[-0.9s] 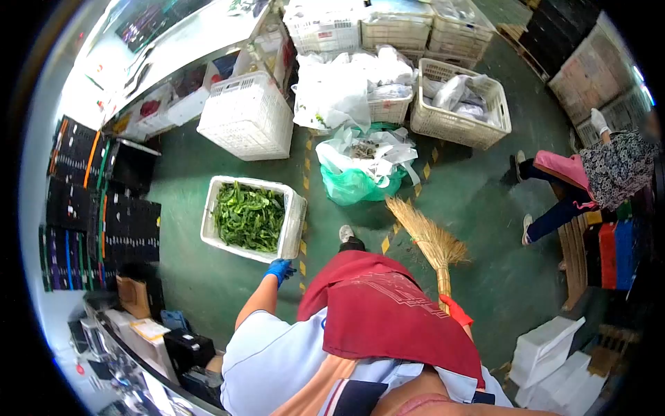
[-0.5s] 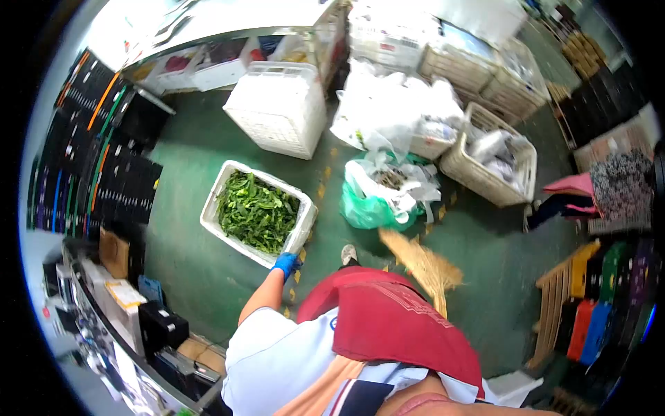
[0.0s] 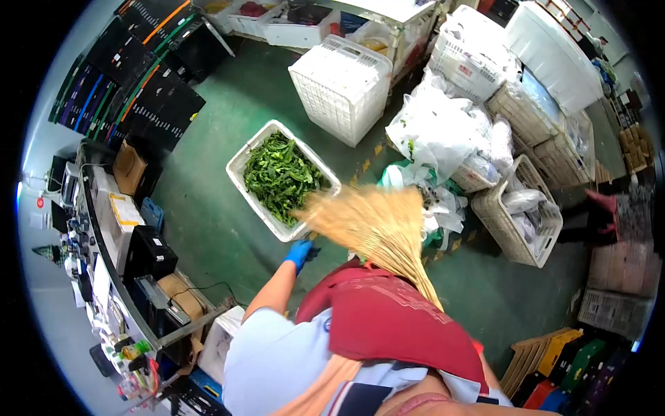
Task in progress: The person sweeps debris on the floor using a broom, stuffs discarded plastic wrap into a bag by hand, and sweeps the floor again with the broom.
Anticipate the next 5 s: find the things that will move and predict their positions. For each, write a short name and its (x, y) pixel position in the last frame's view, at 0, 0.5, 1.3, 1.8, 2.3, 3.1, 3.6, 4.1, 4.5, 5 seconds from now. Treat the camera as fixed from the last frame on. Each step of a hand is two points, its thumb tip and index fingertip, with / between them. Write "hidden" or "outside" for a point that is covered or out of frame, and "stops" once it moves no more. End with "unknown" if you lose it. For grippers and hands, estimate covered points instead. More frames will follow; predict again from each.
straw broom: (408, 265) (403, 188) (393, 258) (352, 243) (402, 254) (378, 299) (392, 309) (369, 326) (292, 334) (194, 269)
small green leaf scrap: hidden hidden (453, 283) (453, 283) (453, 283) (454, 278) (450, 240) hidden hidden hidden
left hand: (313, 241)/(316, 243) (282, 298)/(284, 299) (299, 271)/(303, 274) (299, 277)/(302, 276) (375, 258)/(390, 264) (383, 305)/(380, 312) (395, 313)/(393, 315) (369, 336)/(379, 333) (291, 333)/(302, 331) (198, 279)/(204, 275)
right hand: (437, 327)/(435, 321) (426, 239)/(426, 241) (428, 315)/(422, 312) (388, 323)/(386, 303) (422, 338)/(422, 316) (454, 281)/(455, 281) (446, 244)/(447, 237) (458, 327)/(451, 327) (390, 378)/(389, 362) (293, 335)/(297, 322)

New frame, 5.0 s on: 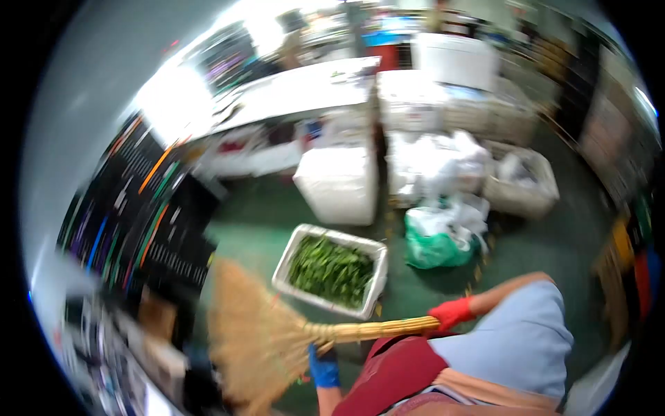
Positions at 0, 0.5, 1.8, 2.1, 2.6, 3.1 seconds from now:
straw broom: (306, 334) (243, 295) (205, 182) (253, 199) (253, 199) hidden
left hand: (313, 347)/(318, 341) (231, 307)/(237, 304) (182, 269)/(185, 271) (183, 222)/(186, 224) (196, 185)/(199, 188) (211, 167)/(213, 170)
right hand: (438, 332)/(432, 324) (323, 311)/(326, 304) (217, 189)/(222, 191) (216, 198)/(218, 203) (237, 164)/(238, 168) (250, 201)/(253, 203)

